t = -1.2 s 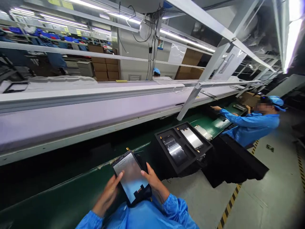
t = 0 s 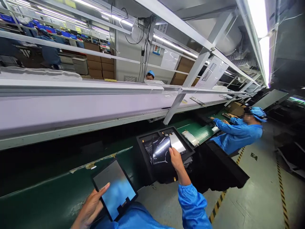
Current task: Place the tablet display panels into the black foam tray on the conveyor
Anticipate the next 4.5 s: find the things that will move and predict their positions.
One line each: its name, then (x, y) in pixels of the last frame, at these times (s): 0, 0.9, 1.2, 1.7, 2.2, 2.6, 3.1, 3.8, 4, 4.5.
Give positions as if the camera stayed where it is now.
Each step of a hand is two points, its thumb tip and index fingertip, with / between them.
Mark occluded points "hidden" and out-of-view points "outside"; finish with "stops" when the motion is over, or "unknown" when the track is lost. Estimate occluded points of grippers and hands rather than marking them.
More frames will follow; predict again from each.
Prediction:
tablet display panel with silver back: (114, 190) (121, 178) (123, 174) (147, 165) (167, 148) (174, 137) (175, 140) stops
right hand: (169, 147)/(170, 153) (151, 151)/(150, 149) (148, 151)/(146, 150) (151, 161)/(150, 153) (171, 154)/(168, 146) (175, 144)/(172, 136) (171, 144)/(171, 141) (165, 184)/(161, 175) (156, 179)/(153, 170) (120, 175)/(122, 157)

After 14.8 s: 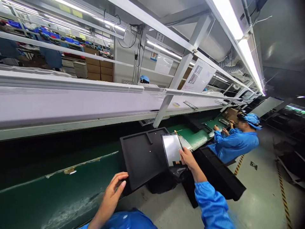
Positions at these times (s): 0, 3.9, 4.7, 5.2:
clear touchscreen glass panel: hidden (181, 144) (181, 146) (187, 164)
left hand: (126, 181)/(129, 178) (192, 173)/(189, 172) (191, 171)/(188, 171) (190, 160)/(191, 161)

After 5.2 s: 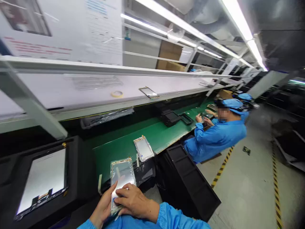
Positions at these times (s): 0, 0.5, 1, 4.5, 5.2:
clear touchscreen glass panel: (123, 183) (120, 187) (117, 210) (123, 194) (135, 169)
left hand: (122, 179)/(129, 178) (116, 192)/(123, 185) (107, 222)/(117, 198) (116, 191)/(118, 190) (121, 176)/(126, 171)
right hand: (115, 216)/(113, 201) (109, 228)/(113, 207) (115, 213)/(118, 212) (127, 181)/(129, 182) (146, 171)/(145, 167)

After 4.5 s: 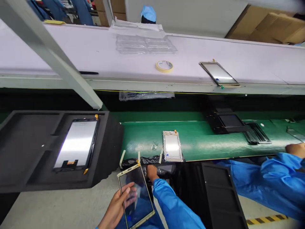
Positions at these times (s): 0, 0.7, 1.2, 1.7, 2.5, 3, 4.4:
clear touchscreen glass panel: (136, 196) (157, 193) (247, 71) (224, 74) stops
clear touchscreen glass panel: (172, 146) (172, 146) (172, 146) (172, 146) (172, 146) (172, 144) (154, 180)
left hand: (130, 188)/(133, 184) (139, 184)/(145, 177) unknown
right hand: (145, 168)/(146, 170) (171, 201)/(169, 184) (250, 77)/(248, 75) (234, 74)/(233, 73) (175, 158)/(167, 151) (173, 159)/(167, 150) (196, 146)/(197, 145)

